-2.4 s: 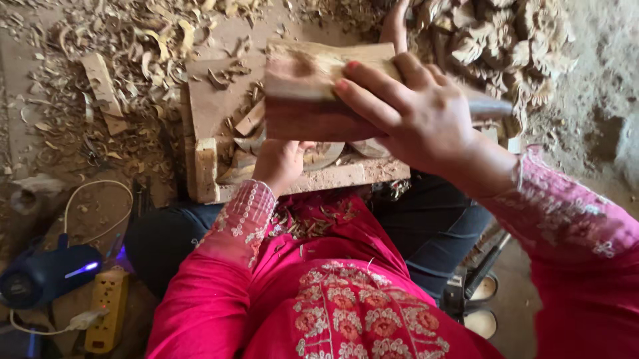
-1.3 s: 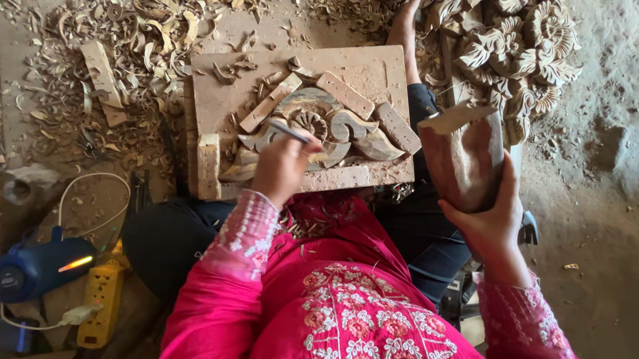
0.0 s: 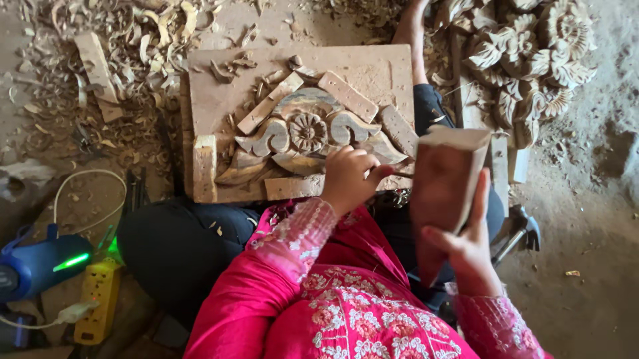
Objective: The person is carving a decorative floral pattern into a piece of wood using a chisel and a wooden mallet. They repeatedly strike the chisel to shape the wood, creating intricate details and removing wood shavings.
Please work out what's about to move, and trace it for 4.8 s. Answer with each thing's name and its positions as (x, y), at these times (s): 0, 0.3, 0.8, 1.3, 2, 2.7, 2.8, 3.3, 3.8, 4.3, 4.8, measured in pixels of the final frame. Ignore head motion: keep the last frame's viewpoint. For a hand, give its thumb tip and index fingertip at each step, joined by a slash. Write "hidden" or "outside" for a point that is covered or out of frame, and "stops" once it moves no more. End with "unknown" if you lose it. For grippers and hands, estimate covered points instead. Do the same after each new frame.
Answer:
wooden mallet: (444, 194) (450, 194) (398, 169) (394, 169) (559, 97) (531, 75) (367, 87) (389, 79) (442, 116) (441, 113) (460, 66)
thin metal chisel: (384, 172) (355, 187) (265, 127) (282, 110) (289, 117) (301, 118) (304, 124) (285, 128) (279, 89) (304, 96) (317, 104)
left hand: (395, 171)/(375, 174) (381, 217)/(362, 207) (290, 138)/(286, 136) (302, 127)/(294, 123) (304, 133)/(300, 131) (303, 130)/(306, 130) (300, 131)/(307, 128) (289, 129)/(291, 133) (295, 114)/(288, 110) (308, 122)/(303, 116) (306, 122)/(306, 106)
right hand: (435, 233)/(487, 171) (433, 231)/(482, 174) (393, 211)/(433, 152) (390, 212)/(427, 155) (505, 134)/(634, 87) (432, 114)/(444, 79) (403, 106)/(406, 74) (388, 140)/(448, 73) (417, 174)/(495, 108) (418, 175)/(501, 108) (441, 105)/(537, 42)

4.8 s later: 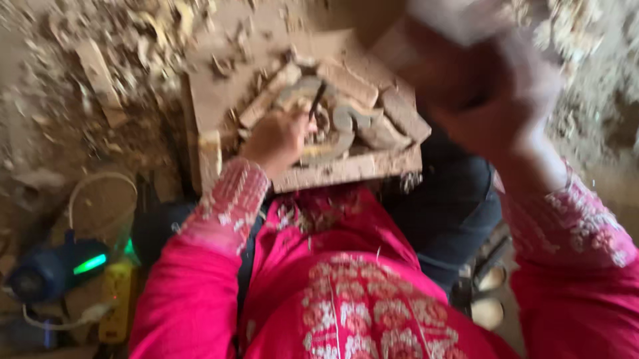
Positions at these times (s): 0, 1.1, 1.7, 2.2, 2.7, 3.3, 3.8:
wooden mallet: (444, 55) (429, 107) (449, 45) (359, 82) (419, 132) (356, 100) (421, 184)
thin metal chisel: (315, 105) (275, 132) (297, 118) (280, 119) (263, 121) (257, 162) (253, 196)
left hand: (305, 123)/(304, 108) (292, 138)/(290, 136) (300, 128)/(303, 127) (290, 141)/(291, 142) (281, 134)/(277, 131) (308, 133)/(308, 127) (281, 164)/(279, 167)
right hand: (431, 95)/(516, 24) (424, 155)/(492, 99) (378, 85)/(448, 5) (382, 122)/(403, 49) (411, 182)/(459, 118) (386, 175)/(406, 61) (417, 223)/(446, 156)

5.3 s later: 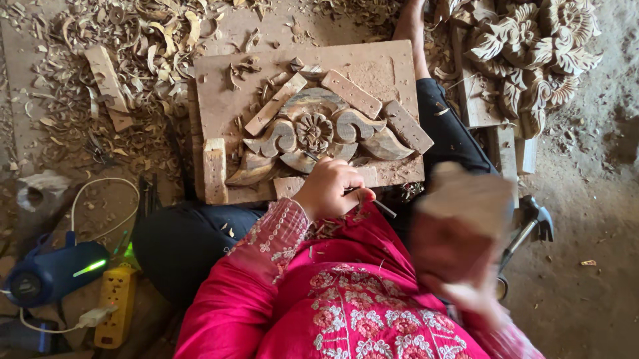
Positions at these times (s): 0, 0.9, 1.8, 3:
wooden mallet: (457, 227) (449, 205) (447, 202) (396, 168)
thin metal chisel: (354, 187) (335, 178) (379, 166) (311, 207)
left hand: (367, 196)/(354, 194) (341, 180)/(332, 184) (389, 177)/(383, 165) (306, 209)/(303, 200)
right hand: (414, 272)/(465, 205) (423, 244)/(488, 201) (423, 238)/(484, 190) (387, 217)/(417, 160)

